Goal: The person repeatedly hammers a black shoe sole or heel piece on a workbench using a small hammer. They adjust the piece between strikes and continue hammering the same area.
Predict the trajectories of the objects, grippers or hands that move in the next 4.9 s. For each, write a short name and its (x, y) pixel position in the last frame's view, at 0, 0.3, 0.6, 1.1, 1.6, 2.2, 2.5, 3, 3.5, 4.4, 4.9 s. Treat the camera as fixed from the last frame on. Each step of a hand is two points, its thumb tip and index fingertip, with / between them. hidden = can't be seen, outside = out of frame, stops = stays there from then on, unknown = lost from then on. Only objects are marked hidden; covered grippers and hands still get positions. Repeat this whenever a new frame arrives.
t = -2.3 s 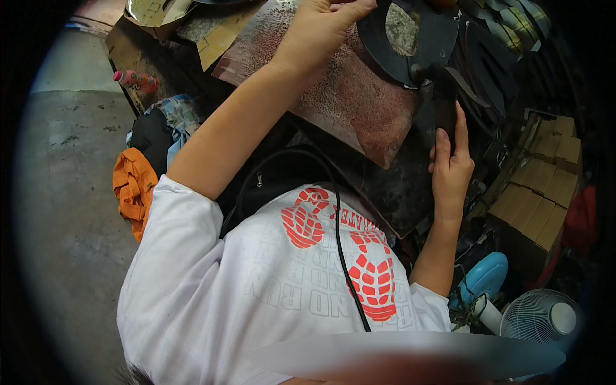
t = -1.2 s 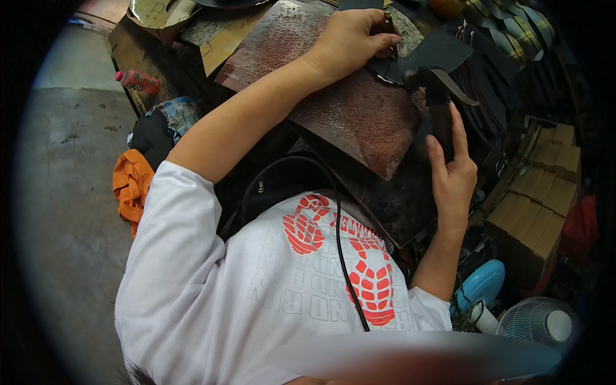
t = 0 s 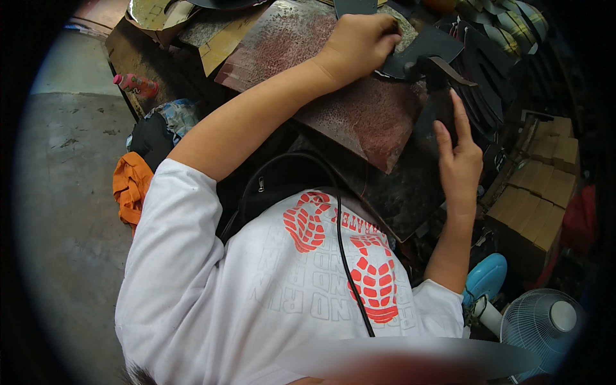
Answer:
small hammer with dark handle: (440, 94) (439, 95) (441, 97) (442, 98) (438, 97) (437, 94) (538, 167) (455, 97) (444, 96) (432, 91) (438, 91)
thin metal punch with yellow end: (396, 29) (351, 14) (391, 28) (387, 14) (374, 22) (374, 26) (397, 27) (374, 18) (388, 19) (369, 19) (376, 19)
black U-shaped leather shoe piece: (399, 65) (395, 63) (401, 62) (385, 64) (382, 65) (383, 68) (406, 76) (396, 67) (403, 73) (382, 61) (385, 60)
left hand: (396, 37)/(394, 29) (344, 7)/(348, 4) (390, 30)/(394, 29) (386, 28)/(382, 29) (375, 29)/(376, 31) (374, 30)/(374, 31) (395, 43)/(393, 34) (372, 27)/(367, 26) (394, 28)/(392, 27) (371, 22)/(372, 22) (375, 22)/(372, 23)
right hand: (437, 128)/(454, 96) (436, 123)/(456, 94) (435, 126)/(453, 98) (437, 127)/(457, 97) (433, 124)/(452, 94) (433, 121)/(450, 92) (554, 164)/(537, 141) (451, 124)/(467, 99) (438, 122)/(456, 97) (429, 121)/(449, 89) (440, 120)/(453, 91)

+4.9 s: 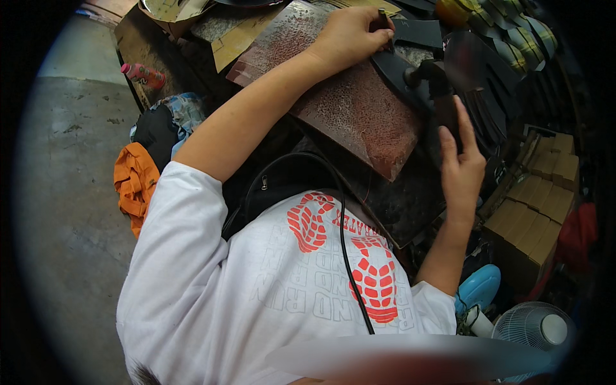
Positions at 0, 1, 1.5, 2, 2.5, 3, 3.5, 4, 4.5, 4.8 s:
small hammer with dark handle: (442, 100) (527, 102) (457, 96) (449, 98) (468, 91) (449, 101) (469, 97) (454, 106) (471, 104) (451, 110)
thin metal punch with yellow end: (387, 27) (387, 29) (394, 25) (388, 29) (418, 41) (388, 32) (422, 45) (395, 32) (426, 44) (395, 35)
black U-shaped leather shoe piece: (393, 67) (405, 77) (403, 76) (398, 76) (421, 86) (398, 76) (421, 89) (402, 78) (423, 89) (402, 79)
left hand: (386, 29)/(382, 30) (385, 30)/(381, 29) (392, 32)/(392, 27) (390, 33)/(385, 34) (410, 49)/(405, 42) (390, 32)/(385, 36) (411, 51)/(410, 46) (397, 38)/(392, 38) (417, 51)/(416, 46) (397, 34)/(393, 37)
right hand: (443, 129)/(457, 101) (516, 141)/(536, 116) (454, 130)/(471, 103) (450, 135)/(465, 110) (459, 125)/(483, 93) (446, 133)/(464, 103) (463, 137)/(478, 117) (454, 142)/(471, 116) (460, 133)/(477, 108) (446, 141)/(466, 112)

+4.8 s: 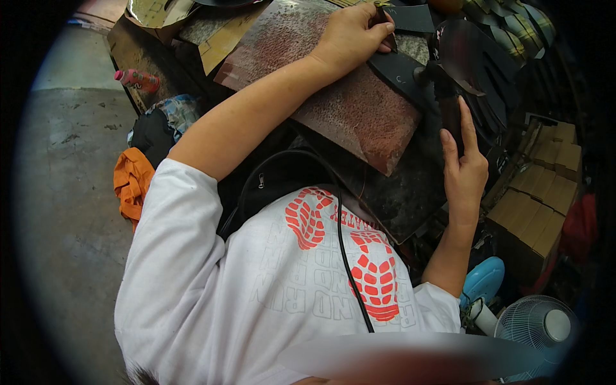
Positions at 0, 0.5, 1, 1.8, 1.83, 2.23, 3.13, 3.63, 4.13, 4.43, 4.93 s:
small hammer with dark handle: (448, 100) (569, 230) (472, 96) (565, 232) (559, 220) (451, 107) (472, 106) (445, 79) (444, 100) (444, 97) (569, 223)
thin metal punch with yellow end: (386, 25) (397, 23) (425, 45) (420, 35) (425, 37) (395, 27) (395, 22) (369, 6) (374, 22) stops
black U-shaped leather shoe piece: (395, 70) (410, 75) (421, 82) (418, 83) (418, 81) (397, 73) (401, 75) (380, 59) (381, 69) stops
left hand: (387, 24)/(383, 27) (394, 27)/(385, 27) (412, 48)/(414, 40) (411, 48)/(414, 38) (413, 49)/(417, 41) (398, 27)/(394, 33) (400, 24)/(400, 25) (373, 0)/(374, 4) (379, 26)/(379, 26) (381, 27)/(380, 28) (379, 23)/(374, 27)
right hand: (443, 132)/(463, 102) (572, 244)/(572, 203) (486, 134)/(492, 109) (562, 205)/(561, 154) (555, 201)/(555, 146) (448, 140)/(467, 111) (466, 129)/(474, 113) (439, 109)/(450, 89) (439, 128)/(456, 103) (444, 126)/(458, 100) (585, 252)/(587, 205)

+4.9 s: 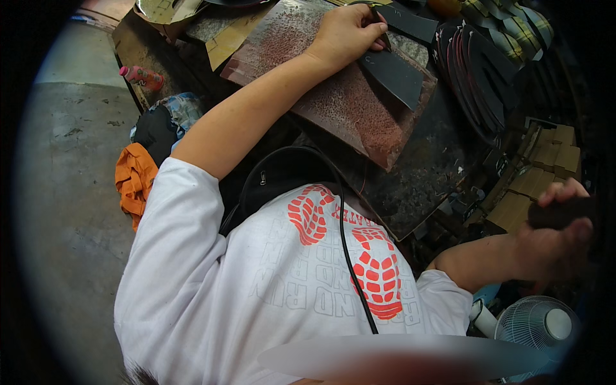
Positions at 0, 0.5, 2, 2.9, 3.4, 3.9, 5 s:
small hammer with dark handle: (570, 212) (467, 92) (442, 100) (454, 101) (450, 104) (461, 101) (473, 106)
thin metal punch with yellow end: (379, 25) (409, 32) (384, 24) (402, 25) (396, 31) (416, 38) (425, 47)
black U-shaped leather shoe piece: (389, 70) (403, 77) (387, 73) (402, 78) (393, 77) (403, 80) (408, 87)
left hand: (383, 26)/(378, 30) (399, 45)/(403, 37) (388, 26)/(387, 29) (397, 38)/(397, 33) (402, 40)/(399, 36) (409, 51)/(408, 45) (415, 58)/(420, 50)
right hand: (587, 237)/(586, 194) (460, 114)/(477, 88) (441, 130)/(457, 99) (446, 133)/(465, 104) (451, 141)/(467, 111) (454, 135)/(471, 108) (458, 142)/(474, 119)

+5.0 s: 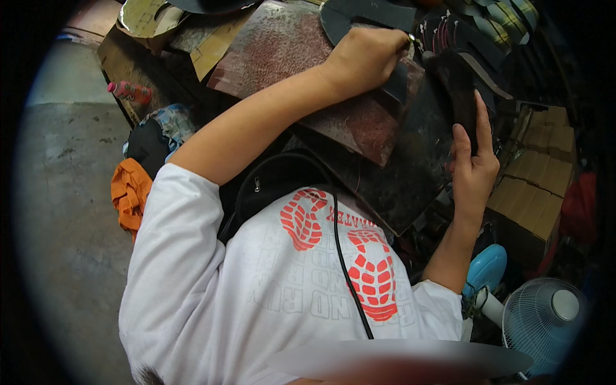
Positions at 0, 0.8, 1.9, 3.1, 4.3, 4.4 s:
small hammer with dark handle: (463, 96) (532, 133) (433, 106) (451, 157) stops
thin metal punch with yellow end: (410, 40) (410, 31) (367, 11) (451, 12) (358, 16) (359, 17)
black U-shaped leather shoe piece: (396, 83) (392, 81) (372, 65) (475, 62) outside (406, 8)
left hand: (400, 53)/(405, 44) (404, 48)/(407, 39) (370, 6)/(368, 4) (451, 12)/(448, 14) (359, 16)/(356, 15) (362, 16)/(358, 14)
right hand: (450, 135)/(465, 110) (515, 152)/(527, 123) (430, 141)/(447, 114) (515, 217)/(522, 201) (427, 1)/outside outside

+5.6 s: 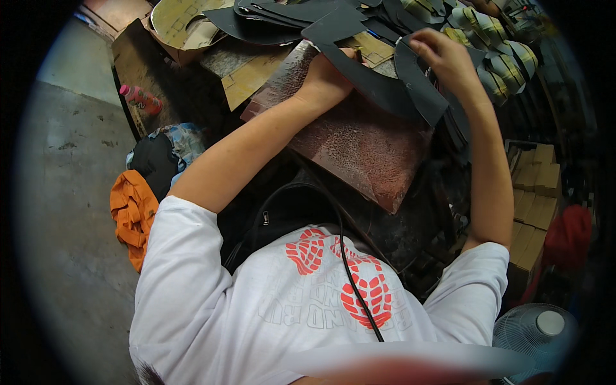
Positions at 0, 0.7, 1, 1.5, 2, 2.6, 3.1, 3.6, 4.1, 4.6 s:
small hammer with dark handle: (441, 197) (441, 197) (441, 197) (441, 197) (441, 197) (441, 197) (431, 194) (429, 137) (414, 126) (420, 129)
thin metal punch with yellow end: (355, 55) (352, 55) (353, 55) (336, 50) (342, 56) (328, 44) (354, 78) (367, 61) stops
black U-shaped leather shoe piece: (416, 82) (446, 97) (449, 97) (449, 97) (449, 97) hidden hidden hidden hidden hidden
black U-shaped leather shoe piece: (361, 75) (357, 76) (352, 72) (394, 132) (392, 97) (401, 138) (397, 133) (386, 126) (379, 116) (379, 115)
left hand: (366, 65)/(357, 64) (363, 65)/(354, 66) (360, 66)/(352, 63) (334, 41)/(338, 47) (341, 47)/(343, 52) (333, 43)/(336, 48) (359, 76)/(353, 70) (372, 63)/(371, 64) (365, 61)/(364, 59) (363, 62)/(364, 66)
right hand: (404, 47)/(403, 36) (460, 83)/(460, 68) (378, 101)/(373, 57) (444, 142)/(424, 115) (434, 144)/(430, 114) (443, 153)/(431, 136) (434, 208)/(447, 190) (432, 153)/(446, 127) (418, 137)/(429, 116) (432, 136)/(442, 110)

